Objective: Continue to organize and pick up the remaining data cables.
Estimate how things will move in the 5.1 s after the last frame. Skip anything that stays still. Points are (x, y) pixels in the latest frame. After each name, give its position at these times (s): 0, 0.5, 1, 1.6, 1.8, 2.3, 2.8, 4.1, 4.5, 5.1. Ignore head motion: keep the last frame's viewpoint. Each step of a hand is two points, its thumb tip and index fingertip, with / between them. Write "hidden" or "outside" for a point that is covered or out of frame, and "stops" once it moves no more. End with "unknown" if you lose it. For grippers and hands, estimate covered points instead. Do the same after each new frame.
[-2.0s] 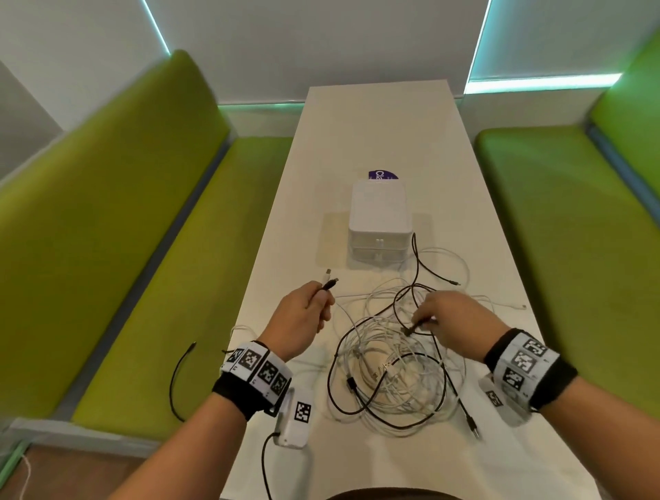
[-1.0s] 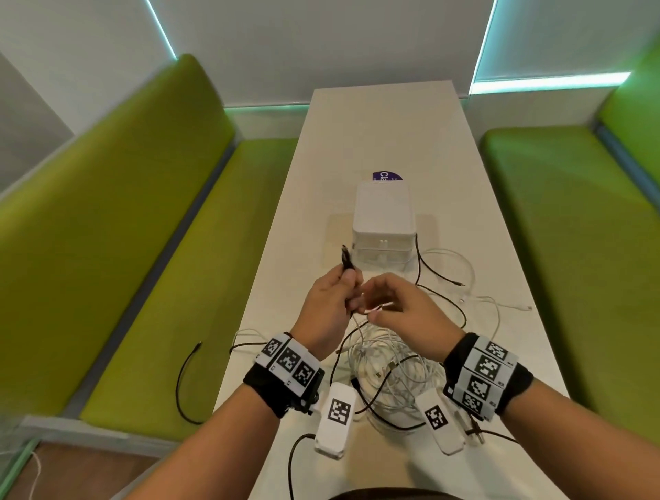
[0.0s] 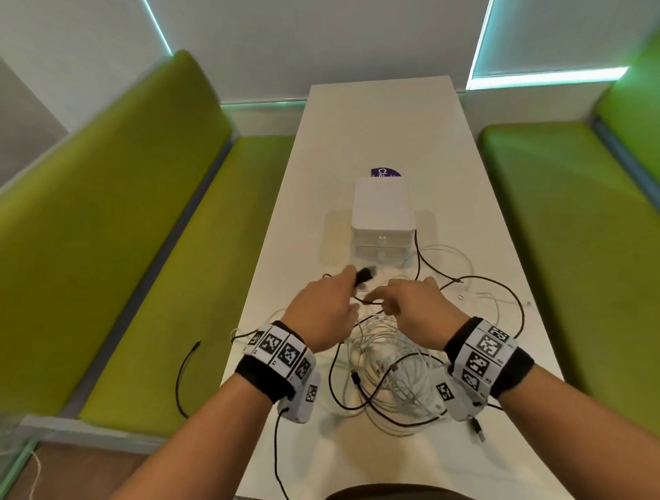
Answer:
bunch of black and white data cables: (359, 280) (319, 267) (356, 273) (336, 264) (354, 276) (360, 283) (341, 273) (221, 278) (314, 279) (369, 271)
left hand: (356, 299)/(354, 284) (330, 278)/(318, 282) (372, 285)/(359, 291) (342, 283)/(346, 270) (364, 288)/(356, 292) (364, 296)/(355, 297) (342, 288)/(335, 282) (219, 290)/(212, 285) (310, 286)/(321, 298) (368, 275)/(386, 283)
right hand: (404, 311)/(364, 302) (393, 288)/(396, 296) (370, 282)/(376, 283) (373, 280)/(373, 294) (360, 278)/(378, 281) (374, 294)/(367, 289) (388, 293)/(379, 295) (379, 328)/(376, 326) (400, 285)/(397, 285) (372, 304)/(389, 292)

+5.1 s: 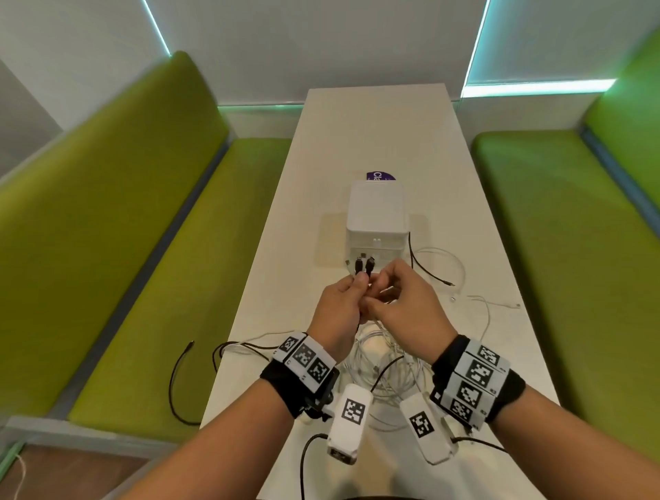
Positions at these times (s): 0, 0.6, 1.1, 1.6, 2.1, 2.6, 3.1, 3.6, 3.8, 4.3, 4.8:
bunch of black and white data cables: (363, 271) (349, 276) (319, 268) (328, 281) (351, 282) (324, 272) (295, 263) (250, 275) (193, 268) (342, 268) (340, 260)
tangle of white cables: (384, 371) (388, 367) (388, 366) (386, 366) (389, 374) (384, 366) (381, 365) (379, 365) (377, 360) stops
left hand: (362, 275)/(380, 284) (353, 301)/(344, 293) (331, 292)/(328, 274) (338, 293)/(337, 287) (364, 298)/(354, 294) (335, 293)/(330, 275) (300, 278)/(291, 272) (249, 279)/(246, 284) (191, 275)/(178, 280) (340, 280)/(353, 288) (346, 265)/(354, 280)
right hand: (366, 303)/(383, 292) (378, 301)/(375, 307) (389, 290)/(384, 303) (373, 302)/(389, 321) (354, 313)/(385, 324) (376, 290)/(373, 294) (389, 282)/(388, 294) (364, 341)/(379, 351) (365, 365)/(376, 364) (364, 292)/(349, 296) (366, 267)/(362, 267)

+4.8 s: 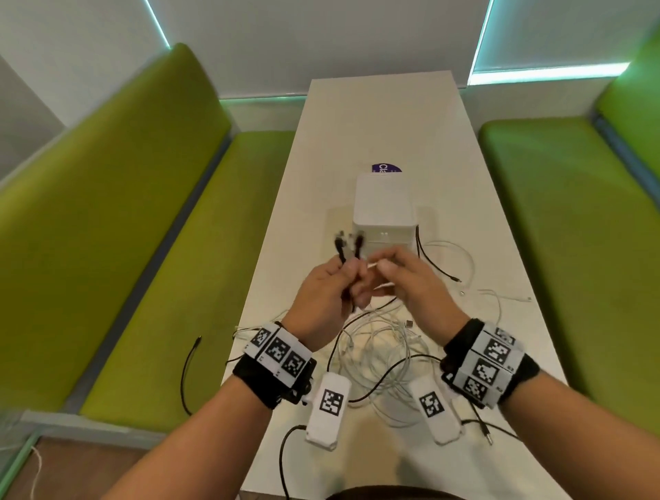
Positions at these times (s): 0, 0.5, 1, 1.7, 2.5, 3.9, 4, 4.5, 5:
bunch of black and white data cables: (349, 256) (349, 271) (337, 263) (310, 261) (318, 251) (326, 270) (290, 262) (254, 265) (299, 282)
tangle of white cables: (384, 361) (385, 366) (394, 363) (401, 365) (401, 368) (408, 364) stops
left hand: (355, 260)/(364, 276) (360, 294)/(357, 279) (334, 289)/(327, 279) (314, 277)/(305, 272) (316, 272)/(310, 266) (347, 285)/(339, 271) (312, 277)/(303, 265) (274, 296)/(248, 276) (308, 307)/(293, 301)
right hand: (375, 263)/(371, 262) (364, 291)/(359, 298) (386, 296)/(388, 309) (383, 291)/(378, 296) (377, 281)/(368, 283) (377, 293)/(410, 300) (392, 290)/(422, 306) (410, 326)/(403, 330) (419, 339)/(416, 341)

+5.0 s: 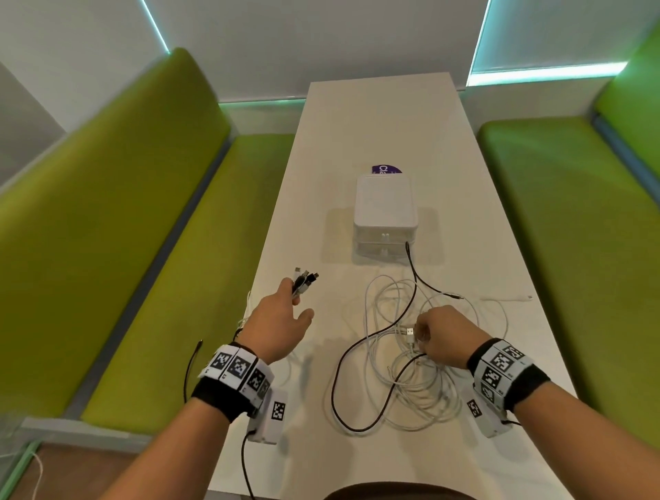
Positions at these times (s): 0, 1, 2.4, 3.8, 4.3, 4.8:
bunch of black and white data cables: (301, 285) (363, 265) (334, 248) (360, 284) (344, 266) (309, 245)
tangle of white cables: (412, 363) (396, 350) (412, 364) (413, 353) (406, 354) (404, 350)
left hand: (310, 309)/(295, 303) (362, 277)/(377, 279) (350, 269)/(344, 269) (355, 301)/(357, 297) (337, 286)/(333, 278) (323, 257)/(317, 266)
right hand: (422, 340)/(419, 342) (387, 285)/(378, 282) (370, 304)/(399, 314) (371, 292)/(397, 305) (371, 291)/(368, 294) (396, 290)/(406, 307)

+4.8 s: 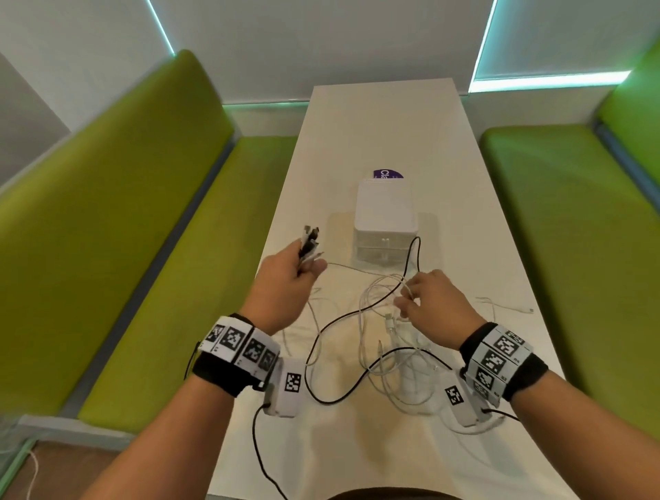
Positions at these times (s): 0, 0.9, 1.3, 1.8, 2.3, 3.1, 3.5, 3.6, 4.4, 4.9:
bunch of black and white data cables: (308, 248) (276, 235) (360, 286) (340, 274) (302, 267) (229, 282) (279, 255) (312, 254) (339, 258) (335, 276)
tangle of white cables: (402, 356) (396, 357) (396, 369) (395, 360) (395, 356) (392, 343) (378, 336) (375, 337) (375, 345) (379, 357)
left hand: (322, 261)/(316, 270) (302, 249)/(286, 231) (351, 303)/(360, 287) (349, 300)/(347, 267) (324, 284)/(306, 285) (234, 297)/(233, 288) (285, 264)/(284, 273) (318, 256)/(321, 272) (349, 266)/(354, 277) (352, 299)/(344, 284)
right hand: (395, 296)/(404, 313) (397, 303)/(407, 323) (366, 293)/(369, 308) (379, 299)/(377, 307) (396, 285)/(413, 297) (367, 358)/(370, 350) (378, 271)/(366, 272) (369, 273)/(357, 267) (364, 275)/(365, 259) (387, 290)/(371, 295)

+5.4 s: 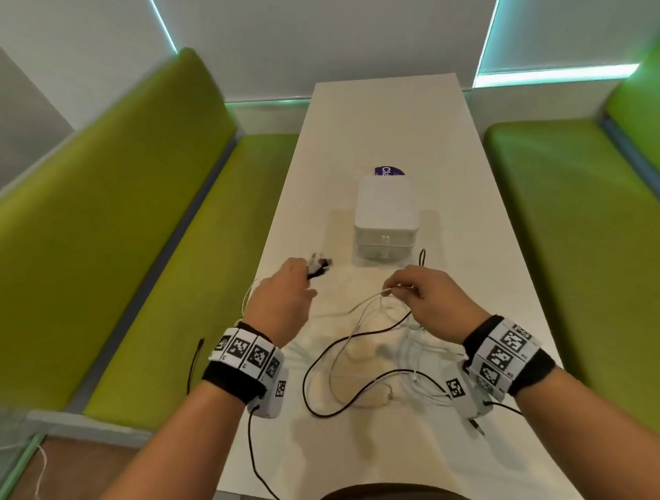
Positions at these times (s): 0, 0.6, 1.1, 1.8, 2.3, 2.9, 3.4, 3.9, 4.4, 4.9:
bunch of black and white data cables: (317, 269) (298, 263) (321, 263) (255, 259) (366, 257) (362, 285) (307, 316) (356, 280) (308, 314) (365, 298)
tangle of white cables: (382, 356) (380, 355) (374, 361) (365, 361) stops
left hand: (313, 287)/(306, 277) (297, 286)/(290, 273) (333, 281)/(322, 284) (258, 284)/(258, 268) (366, 281)/(380, 273) (277, 328)/(252, 352) (175, 371)/(169, 341) (348, 295)/(319, 319) (228, 345)/(223, 336) (375, 321)/(369, 300)
right hand: (394, 288)/(382, 295) (398, 286)/(400, 302) (385, 286)/(407, 304) (364, 297)/(363, 301) (361, 260)/(347, 262) (464, 202)/(459, 218) (393, 256)/(401, 280) (379, 227)/(379, 246) (376, 284)/(380, 300) (367, 303)/(366, 304)

